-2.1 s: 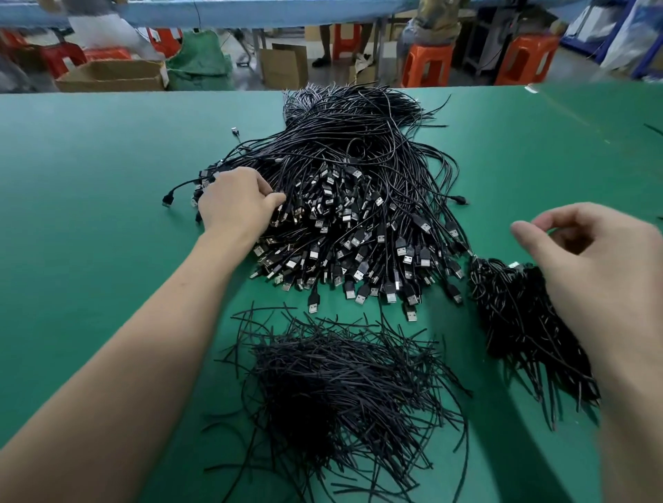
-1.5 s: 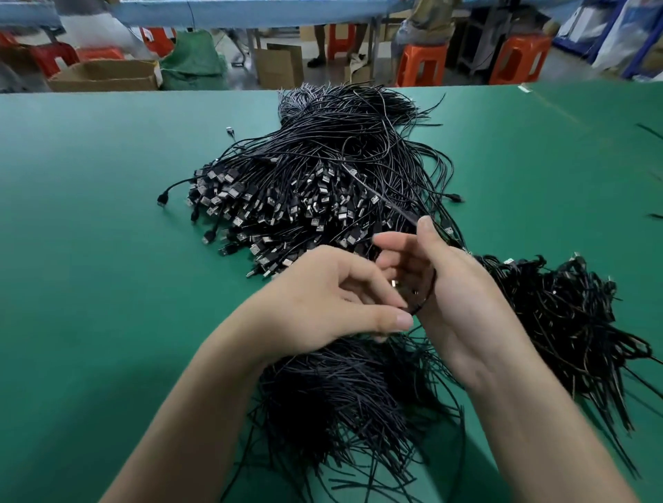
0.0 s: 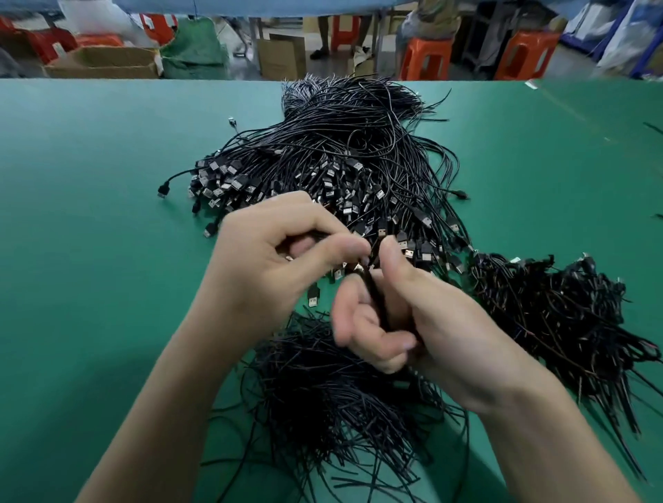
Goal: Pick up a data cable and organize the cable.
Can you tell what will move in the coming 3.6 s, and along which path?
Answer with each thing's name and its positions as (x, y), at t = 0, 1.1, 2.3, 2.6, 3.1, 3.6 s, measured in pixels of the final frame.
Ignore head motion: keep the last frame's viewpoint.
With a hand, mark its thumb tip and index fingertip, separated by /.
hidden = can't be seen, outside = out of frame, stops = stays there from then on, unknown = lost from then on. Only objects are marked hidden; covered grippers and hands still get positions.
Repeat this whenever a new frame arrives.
black USB cable: (375, 292) (427, 262) (382, 274) (378, 283) (347, 264) (353, 258)
left hand: (358, 229)/(357, 246) (394, 287)/(407, 312) (369, 253)/(373, 238) (373, 274)/(371, 270) (339, 231)/(338, 240) (345, 221)/(345, 238)
right hand: (375, 239)/(341, 333) (440, 205)/(397, 214) (364, 281)/(349, 320) (363, 292)/(334, 326) (356, 257)/(349, 278) (343, 265)/(341, 307)

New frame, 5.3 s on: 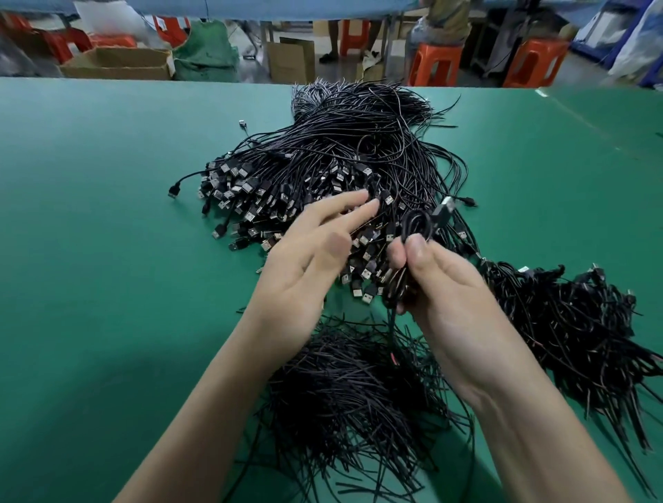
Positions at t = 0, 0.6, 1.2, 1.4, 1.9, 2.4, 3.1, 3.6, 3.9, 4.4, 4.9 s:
black USB cable: (409, 254) (363, 282) (360, 267) (358, 259) (390, 237) (382, 240) (379, 233) (412, 224) (395, 227) (388, 235) (380, 241)
black twist tie: hidden hidden hidden hidden hidden (362, 266) (366, 249) (382, 249) (381, 245) (377, 243) (361, 257)
left hand: (361, 237)/(377, 213) (361, 261)/(386, 268) (357, 251)/(371, 272) (356, 248)/(375, 251) (330, 351)/(318, 347) (357, 259)/(364, 267) (355, 236)/(369, 243) (370, 251)/(395, 238) (368, 250)/(380, 242) (372, 249)/(384, 230) (369, 267)/(367, 250)
right hand: (408, 236)/(388, 275) (354, 292)/(362, 338) (359, 274)/(349, 311) (358, 269)/(366, 314) (385, 248)/(392, 296) (382, 255)/(379, 301) (376, 247)/(359, 295) (406, 233)/(393, 276) (393, 241)/(386, 287) (387, 250)/(375, 299) (382, 252)/(391, 309)

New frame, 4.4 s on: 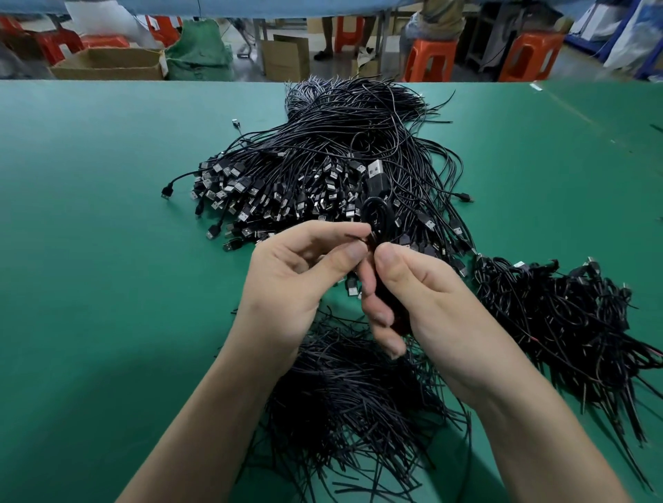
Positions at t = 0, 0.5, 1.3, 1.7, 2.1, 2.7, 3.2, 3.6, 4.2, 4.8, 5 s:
black USB cable: (379, 233) (371, 240) (359, 260) (365, 252) (359, 257) (356, 258) (362, 282) (371, 268) (391, 275) (405, 260) (376, 274)
black twist tie: (368, 242) (352, 256) (374, 271) (379, 263) (371, 253) (367, 253) (368, 280) (380, 266) (403, 252) hidden hidden
left hand: (364, 248)/(374, 229) (359, 267)/(358, 249) (367, 283)/(375, 259) (370, 266)/(384, 256) (364, 254)/(378, 248) (354, 254)/(371, 249) (365, 283)/(379, 290) (377, 275)/(388, 258) (389, 251)/(399, 258) (369, 263)/(398, 243) (366, 239)/(387, 260)
right hand: (379, 249)/(368, 298) (373, 251)/(383, 308) (359, 281)/(370, 320) (366, 270)/(358, 311) (365, 264)/(354, 283) (374, 258)/(377, 258) (369, 277)/(382, 282) (385, 254)/(397, 289) (409, 237)/(416, 281) (392, 256)/(402, 290) (389, 235)/(397, 292)

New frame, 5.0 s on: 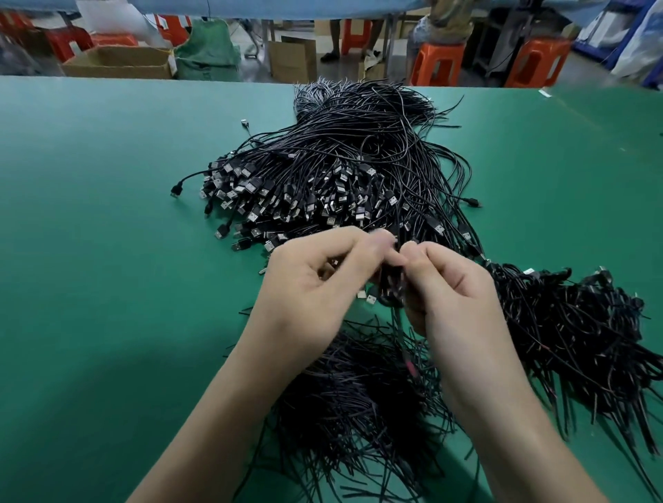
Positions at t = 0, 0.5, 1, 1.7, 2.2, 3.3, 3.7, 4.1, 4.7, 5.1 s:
black USB cable: (392, 278) (416, 257) (402, 288) (411, 277) (515, 248) hidden hidden hidden hidden hidden
black USB cable: hidden hidden hidden hidden hidden (395, 278) (356, 285) (357, 297) (439, 313) (426, 277)
left hand: (383, 242)/(402, 264) (390, 266)/(412, 238) (404, 254)/(416, 270) (378, 268)/(409, 251) (301, 220)/(317, 193) (392, 341)/(394, 339) (343, 268)/(381, 238) (367, 296)/(388, 271) (403, 298)/(424, 326) (400, 278)/(374, 303)
right hand: (405, 239)/(412, 297) (409, 251)/(419, 294) (413, 246)/(411, 291) (408, 242)/(402, 283) (499, 239)/(520, 250) (409, 246)/(361, 286) (357, 292)/(384, 344) (366, 309)/(368, 361) (479, 212)/(435, 230) (437, 231)/(404, 253)

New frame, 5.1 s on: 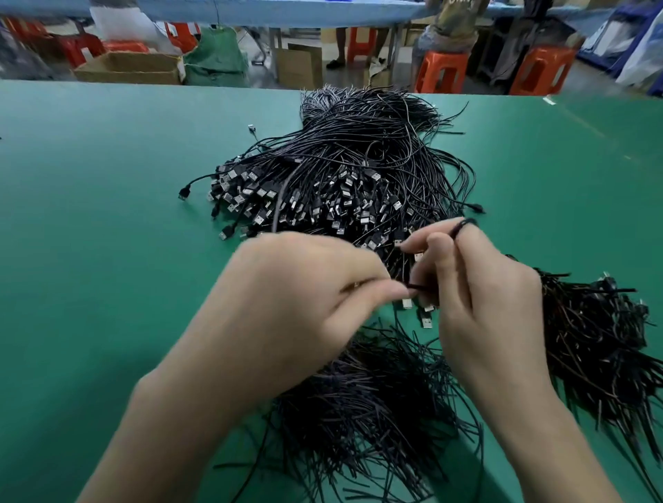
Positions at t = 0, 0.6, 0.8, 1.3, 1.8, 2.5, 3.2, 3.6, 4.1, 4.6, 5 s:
black USB cable: (430, 280) (444, 276) (436, 259) (434, 300) (368, 305) (382, 294) (407, 264) (438, 252) (387, 279) (370, 256) (396, 249)
left hand: (405, 280)/(379, 304) (401, 306)/(400, 326) (412, 306)/(372, 329) (388, 279)/(429, 298) (370, 289)/(359, 300) (376, 273)/(377, 277) (391, 258)/(392, 253) unknown
right hand: (441, 234)/(409, 256) (473, 222)/(427, 236) (418, 246)/(392, 265) (438, 235)/(407, 244) (368, 277)/(362, 328) (371, 288)/(354, 322) (408, 237)/(340, 264) (427, 239)/(403, 254) (378, 289)/(389, 335) (379, 272)/(379, 314) (399, 258)/(399, 300)

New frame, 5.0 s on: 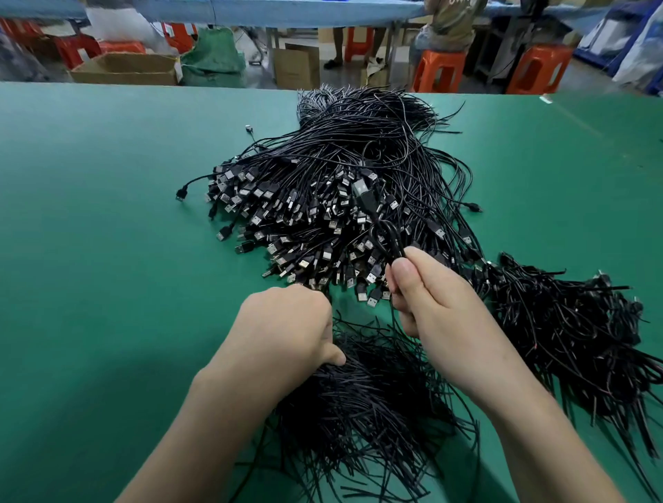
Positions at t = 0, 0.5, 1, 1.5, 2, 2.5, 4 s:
black USB cable: (392, 249) (395, 248) (371, 256) (391, 244) (383, 262) (375, 256) (401, 281)
black twist tie: hidden (339, 320) (365, 276) (399, 269) (387, 267) (388, 253) hidden
left hand: (352, 348)/(316, 342) (332, 304)/(311, 315) (354, 269)/(360, 271) (374, 273)/(384, 255) (377, 265)/(377, 286) (374, 255)/(398, 266) (374, 267)/(406, 252)
right hand: (395, 258)/(395, 299) (400, 254)/(397, 296) (374, 266)/(382, 303) (390, 249)/(384, 297) (385, 265)/(370, 316) (382, 264)/(373, 271) (397, 271)/(402, 282)

